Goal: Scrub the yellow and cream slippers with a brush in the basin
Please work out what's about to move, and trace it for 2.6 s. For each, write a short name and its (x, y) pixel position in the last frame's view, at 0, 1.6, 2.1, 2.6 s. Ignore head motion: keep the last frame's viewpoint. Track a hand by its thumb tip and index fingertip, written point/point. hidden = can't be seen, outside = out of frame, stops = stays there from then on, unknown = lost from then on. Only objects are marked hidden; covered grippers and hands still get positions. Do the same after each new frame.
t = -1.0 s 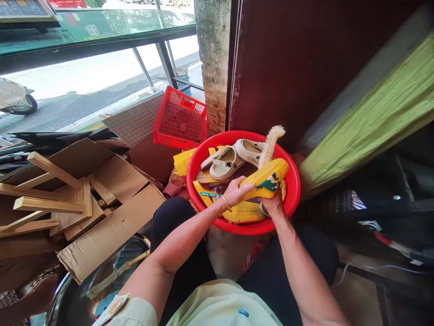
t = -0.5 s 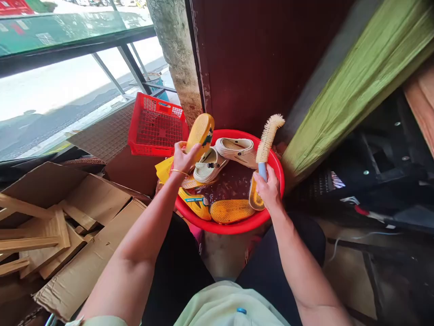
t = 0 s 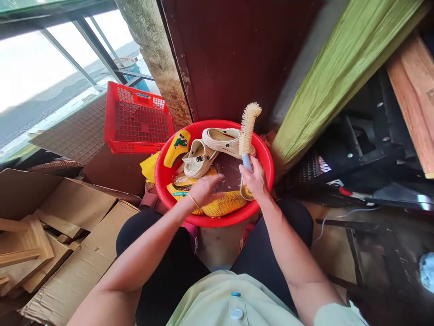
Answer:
cream bristle brush with blue handle: hidden (242, 147) (218, 149) (230, 138)
yellow slipper with textured sole: (224, 205) (213, 152) (194, 158) (209, 162)
left hand: (219, 192)/(220, 175) (207, 162)/(207, 153) (203, 157)/(200, 152) (213, 173)/(213, 155)

